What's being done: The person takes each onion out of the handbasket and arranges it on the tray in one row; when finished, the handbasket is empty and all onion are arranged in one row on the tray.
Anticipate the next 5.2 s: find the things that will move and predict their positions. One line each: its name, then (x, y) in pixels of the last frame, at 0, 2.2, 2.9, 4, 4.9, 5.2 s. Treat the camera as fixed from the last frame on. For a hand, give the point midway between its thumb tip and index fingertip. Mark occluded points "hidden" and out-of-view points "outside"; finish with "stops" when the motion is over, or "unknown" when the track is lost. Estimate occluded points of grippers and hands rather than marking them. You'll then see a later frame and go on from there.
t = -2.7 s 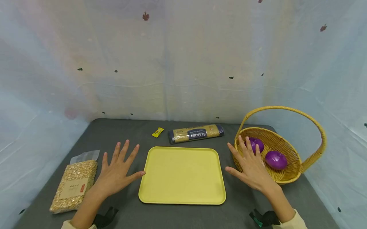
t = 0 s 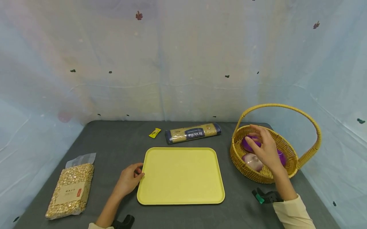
right hand: (247, 133) (247, 124) (248, 125) (251, 126) (248, 133) (247, 135)

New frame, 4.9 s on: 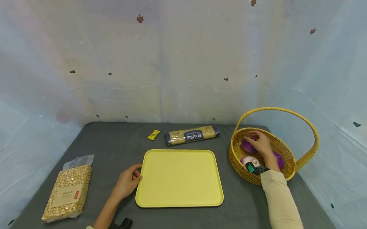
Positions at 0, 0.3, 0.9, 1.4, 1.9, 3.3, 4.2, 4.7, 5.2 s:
purple onion: (249, 146) (249, 144) (248, 143) (248, 143) (248, 138) (239, 141) (202, 146) (184, 151) (173, 155)
right hand: (246, 136) (246, 137) (244, 140) (243, 140) (242, 137) (233, 140) (193, 146) (175, 152) (164, 155)

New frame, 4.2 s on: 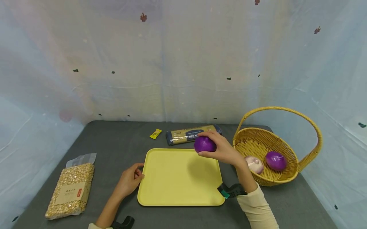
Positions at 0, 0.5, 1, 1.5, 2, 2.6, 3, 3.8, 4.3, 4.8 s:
purple onion: (205, 146) (187, 151) (176, 154) (169, 157) (166, 159) (163, 159) (161, 160) (158, 161) stops
right hand: (196, 146) (177, 151) (167, 154) (161, 158) (157, 160) (155, 159) (154, 159) (151, 160) stops

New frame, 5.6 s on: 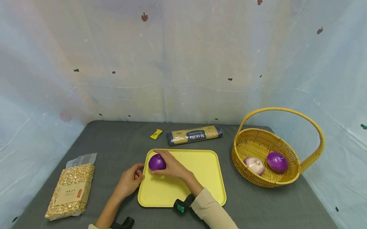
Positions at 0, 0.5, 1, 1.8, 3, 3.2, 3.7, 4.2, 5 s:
right hand: (150, 162) (151, 161) (159, 154) (184, 150) (224, 145) (230, 144) (243, 141) (257, 135) (270, 134)

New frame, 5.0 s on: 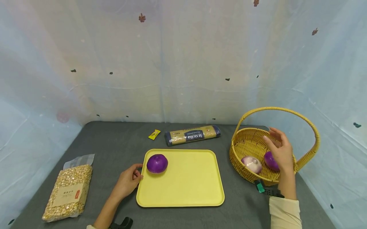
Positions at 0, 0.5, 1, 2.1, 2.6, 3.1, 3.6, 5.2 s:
purple onion: (273, 161) (273, 161) (273, 161) (273, 161) (273, 161) (271, 160) (270, 160) (266, 147)
right hand: (266, 133) (271, 134) (272, 134) (270, 142) (268, 146) (264, 150) (262, 152) (256, 140)

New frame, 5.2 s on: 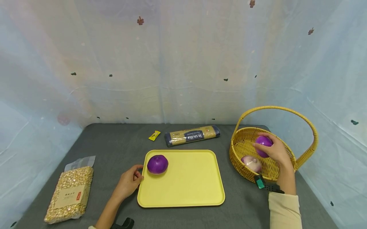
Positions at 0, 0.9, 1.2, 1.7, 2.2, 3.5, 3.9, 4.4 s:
purple onion: (264, 146) (249, 141) (243, 141) (232, 142) (222, 145) (203, 151) (199, 153) (193, 157)
right hand: (255, 139) (239, 136) (233, 136) (222, 137) (212, 140) (193, 148) (188, 151) (182, 155)

